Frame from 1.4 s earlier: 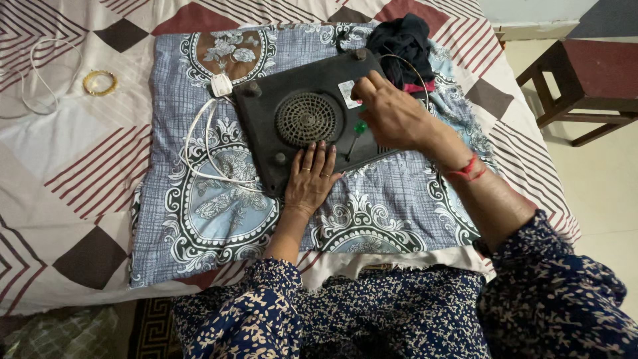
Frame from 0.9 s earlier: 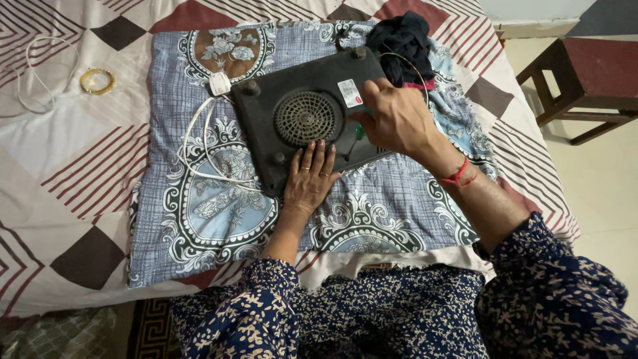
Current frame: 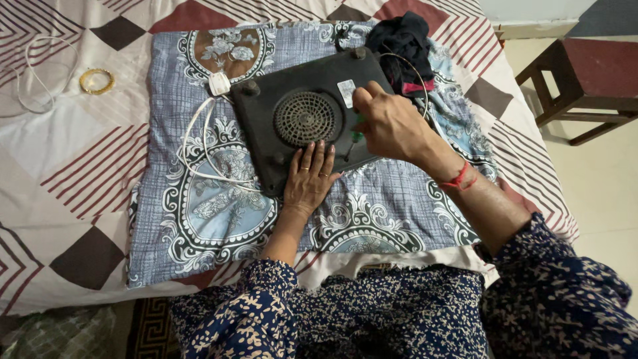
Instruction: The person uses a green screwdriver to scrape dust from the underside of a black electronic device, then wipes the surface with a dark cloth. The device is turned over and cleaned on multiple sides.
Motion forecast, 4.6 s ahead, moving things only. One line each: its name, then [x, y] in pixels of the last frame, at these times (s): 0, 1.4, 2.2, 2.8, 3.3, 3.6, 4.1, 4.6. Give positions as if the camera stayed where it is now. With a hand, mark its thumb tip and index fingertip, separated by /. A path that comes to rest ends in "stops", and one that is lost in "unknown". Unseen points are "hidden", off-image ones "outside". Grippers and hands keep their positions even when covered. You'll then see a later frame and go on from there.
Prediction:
green screwdriver: [358, 134] [356, 132] [363, 126] [350, 136] [362, 134] [359, 131] [363, 132] [400, 126]
right hand: [359, 126]/[367, 110] [363, 121]/[359, 102] [358, 113]/[368, 110] [365, 129]/[354, 112] [361, 132]/[368, 111] [355, 121]/[373, 109] [358, 121]/[384, 108] [407, 98]/[420, 98]

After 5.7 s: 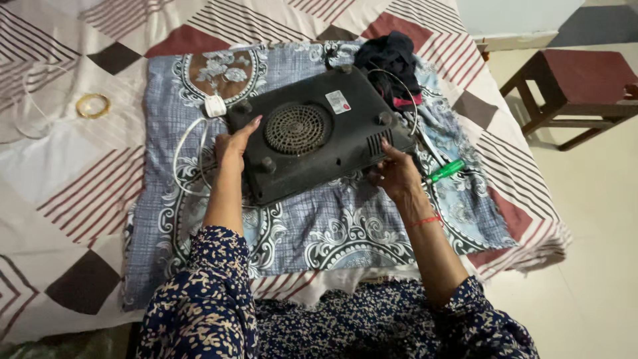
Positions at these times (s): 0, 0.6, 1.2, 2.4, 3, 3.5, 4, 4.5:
black induction cooktop: [313, 131] [316, 128] [304, 132] [298, 126] stops
green screwdriver: [435, 176] [435, 176] [435, 176] [419, 174] [403, 197] stops
left hand: [258, 123]/[232, 139] [254, 148]/[249, 141] [304, 174]/[276, 187] [343, 203]/[330, 160] stops
right hand: [385, 141]/[381, 143] [375, 125]/[385, 114] [363, 100]/[363, 101] [428, 177]/[426, 167] [424, 180]/[421, 174] [416, 177]/[415, 172] [411, 156]/[414, 154] [372, 178]/[374, 175]

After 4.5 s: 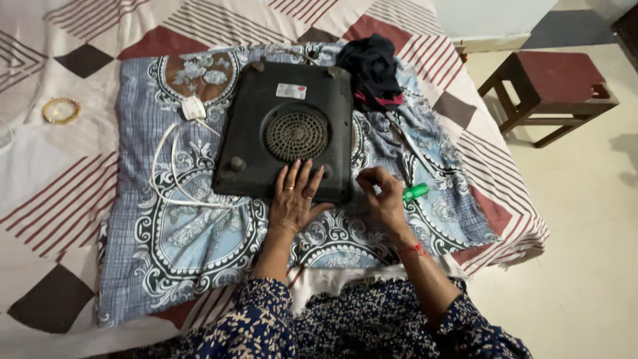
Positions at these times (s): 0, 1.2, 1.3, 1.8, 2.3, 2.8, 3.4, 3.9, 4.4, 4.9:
green screwdriver: [407, 194] [407, 194] [407, 194] [407, 194] [407, 194] [407, 194] [407, 194] [407, 194] [407, 194] [389, 206]
right hand: [361, 182]/[363, 178] [350, 197]/[343, 191] [349, 198]/[344, 192] [347, 201]/[339, 191] [344, 193]/[345, 189] [354, 198]/[347, 188] [353, 198]/[345, 187] [353, 193]/[352, 190] [380, 184]/[379, 177] [411, 205]/[408, 192]

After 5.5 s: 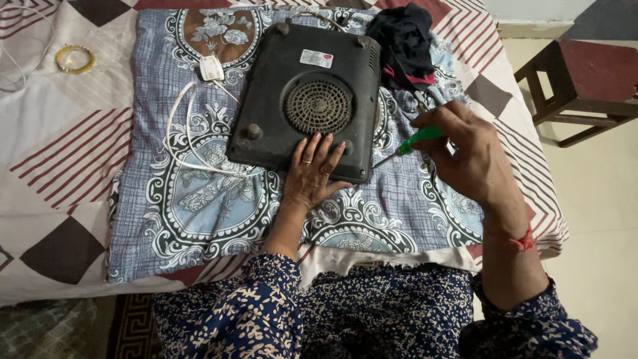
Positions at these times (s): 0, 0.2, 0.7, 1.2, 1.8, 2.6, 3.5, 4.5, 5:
green screwdriver: [405, 148] [387, 150] [384, 147] [383, 148] [379, 144] [389, 145] [382, 149] [365, 153] [363, 151]
left hand: [352, 188]/[342, 145] [352, 189]/[342, 145] [352, 188]/[342, 144] [353, 188]/[343, 143] [353, 187]/[343, 143] [356, 186]/[342, 139] [367, 176]/[335, 140] stops
right hand: [420, 138]/[414, 124] [410, 144]/[409, 128] [400, 146]/[405, 127] [398, 146]/[403, 132] [402, 145]/[401, 132] [395, 145]/[392, 136] [385, 135]/[402, 126] [388, 133]/[394, 112] [375, 134]/[383, 120]

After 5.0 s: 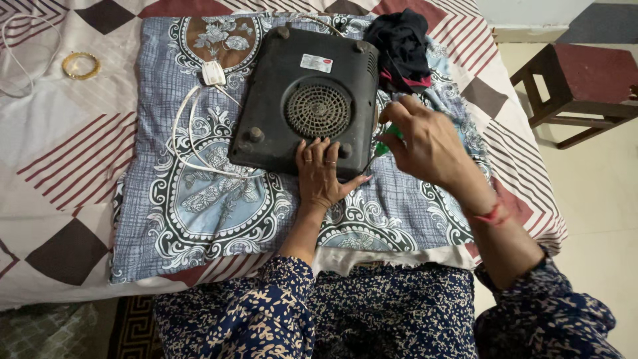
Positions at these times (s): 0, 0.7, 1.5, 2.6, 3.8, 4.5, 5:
left hand: [368, 178]/[337, 142] [367, 179]/[335, 142] [366, 180]/[334, 143] [366, 179]/[334, 143] [370, 185]/[337, 142] [372, 187]/[367, 148] [395, 160]/[382, 136]
right hand: [378, 135]/[386, 121] [373, 137]/[390, 116] [374, 127]/[395, 122] [370, 126]/[394, 116] [374, 138]/[400, 125] [378, 131]/[403, 118] [396, 137]/[400, 121]

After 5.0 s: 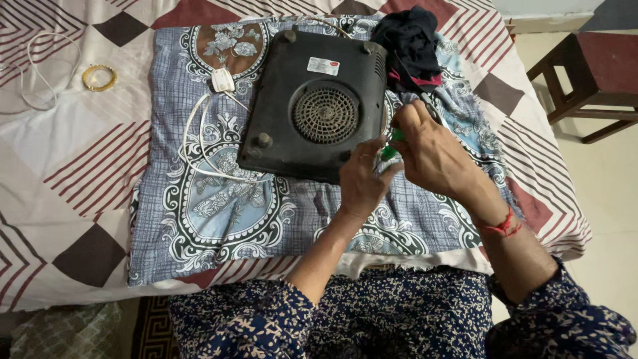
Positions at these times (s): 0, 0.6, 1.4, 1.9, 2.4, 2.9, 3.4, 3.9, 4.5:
green screwdriver: [389, 152] [398, 137] [398, 129] [393, 142] [397, 132] [392, 138] [394, 132] [387, 139] [387, 144]
left hand: [399, 163]/[386, 139] [411, 144]/[415, 128] [409, 135]/[410, 128] [420, 157]/[417, 124] [420, 157]/[416, 145] [413, 146]/[410, 136] [413, 141]/[410, 144] [406, 137]/[407, 132] [402, 142]/[402, 135]
right hand: [398, 141]/[401, 125] [382, 131]/[406, 114] [381, 126]/[416, 127] [392, 132]/[405, 115] [384, 131]/[404, 113] [391, 129]/[402, 113] [385, 134]/[404, 116] [385, 127]/[381, 118] [382, 131]/[377, 128]

